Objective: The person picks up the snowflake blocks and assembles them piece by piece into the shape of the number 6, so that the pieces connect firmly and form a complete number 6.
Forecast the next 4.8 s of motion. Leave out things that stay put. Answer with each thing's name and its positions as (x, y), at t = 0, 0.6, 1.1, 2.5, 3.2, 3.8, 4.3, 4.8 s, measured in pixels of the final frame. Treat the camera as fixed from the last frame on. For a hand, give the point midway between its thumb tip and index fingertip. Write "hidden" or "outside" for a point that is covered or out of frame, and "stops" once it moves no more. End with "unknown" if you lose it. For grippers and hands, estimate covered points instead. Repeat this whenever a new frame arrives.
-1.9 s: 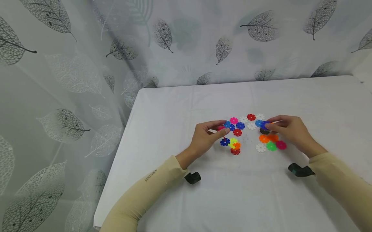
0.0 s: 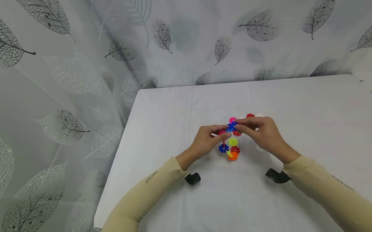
dark blue snowflake block: (232, 127) (229, 129) (225, 125) (219, 121) (222, 122) (226, 124) (228, 126) (229, 127)
orange snowflake block: (263, 138) (263, 138) (263, 138) (263, 138) (263, 138) (249, 127) (239, 122) (237, 123)
left hand: (232, 131) (229, 130) (224, 124) (220, 120) (222, 120) (226, 123) (227, 125) (229, 126)
right hand: (238, 126) (240, 124) (269, 103) (265, 135) (263, 139) (252, 128) (244, 122) (242, 123)

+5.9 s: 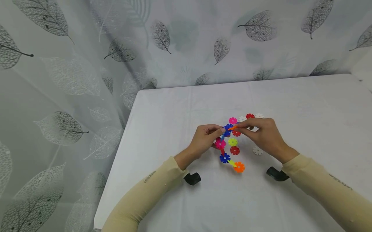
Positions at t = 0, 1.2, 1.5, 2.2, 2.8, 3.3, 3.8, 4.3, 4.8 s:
dark blue snowflake block: (227, 131) (220, 138) (220, 138) (221, 134) (219, 135) (221, 136) stops
orange snowflake block: (232, 128) (224, 128) (224, 128) (228, 130) (225, 130) (227, 132) stops
brown snowflake block: (263, 130) (263, 130) (263, 130) (264, 129) (258, 132) (242, 131) (237, 128) stops
right hand: (239, 130) (273, 107) (273, 115) (266, 130) (261, 132) (247, 131) (242, 128) (239, 129) (239, 131)

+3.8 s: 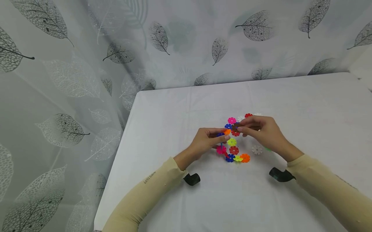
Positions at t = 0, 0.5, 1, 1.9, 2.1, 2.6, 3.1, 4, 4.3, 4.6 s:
dark blue snowflake block: (221, 136) (221, 137) (221, 137) (221, 143) (219, 143) (216, 143) stops
orange snowflake block: (227, 132) (228, 133) (228, 132) (227, 134) (224, 138) (218, 137) stops
brown snowflake block: (236, 127) (234, 128) (234, 128) (231, 130) (228, 132) (221, 132) stops
left hand: (230, 134) (231, 134) (231, 134) (231, 136) (229, 133) (222, 133) (220, 131) stops
right hand: (241, 128) (239, 129) (238, 130) (235, 132) (234, 131) (248, 116) (260, 117) (257, 148) stops

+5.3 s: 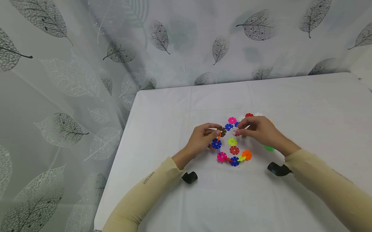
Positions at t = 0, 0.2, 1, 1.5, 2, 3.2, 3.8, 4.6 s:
dark blue snowflake block: (216, 144) (217, 144) (218, 144) (217, 144) (218, 147) (216, 149) stops
orange snowflake block: (219, 137) (220, 137) (221, 138) (220, 138) (220, 140) (217, 142) stops
brown snowflake block: (222, 132) (223, 133) (224, 133) (223, 133) (224, 135) (220, 138) stops
white snowflake block: (236, 130) (233, 127) (231, 128) (230, 130) (229, 132) (221, 135) stops
right hand: (239, 132) (237, 131) (237, 130) (236, 132) (236, 133) (254, 111) (259, 108) (262, 124)

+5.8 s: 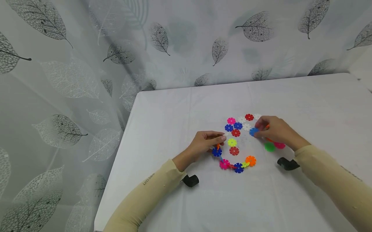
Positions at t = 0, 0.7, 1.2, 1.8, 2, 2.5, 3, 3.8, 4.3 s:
brown snowflake block: (220, 143) (219, 143) (220, 144) (220, 145) (220, 146) (217, 144) (217, 142) (212, 142) (213, 142)
white snowflake block: (224, 137) (225, 136) (227, 137) (226, 138) (225, 138) (221, 139) (219, 137) (214, 138) (215, 137)
light blue snowflake block: (254, 131) (235, 128) (232, 130) (230, 131) (230, 133) (227, 133) (225, 132) (220, 132) (220, 133)
left hand: (227, 137) (227, 137) (227, 137) (227, 137) (227, 139) (227, 134) (225, 133) (220, 132) (220, 132)
right hand: (256, 132) (238, 129) (235, 130) (234, 134) (235, 134) (237, 127) (257, 107) (257, 111) (249, 128)

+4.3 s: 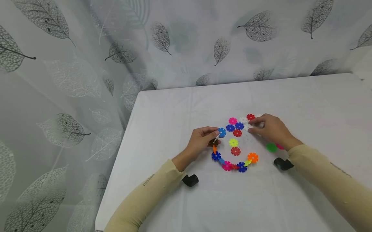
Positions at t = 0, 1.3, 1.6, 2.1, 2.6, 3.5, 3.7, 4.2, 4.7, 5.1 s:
white snowflake block: (248, 127) (234, 130) (232, 132) (232, 133) (232, 132) (232, 133) (232, 134) (232, 136) (225, 135) (224, 134)
right hand: (250, 128) (237, 133) (238, 134) (238, 134) (239, 135) (240, 137) (240, 137) (238, 139) (247, 123) (266, 112)

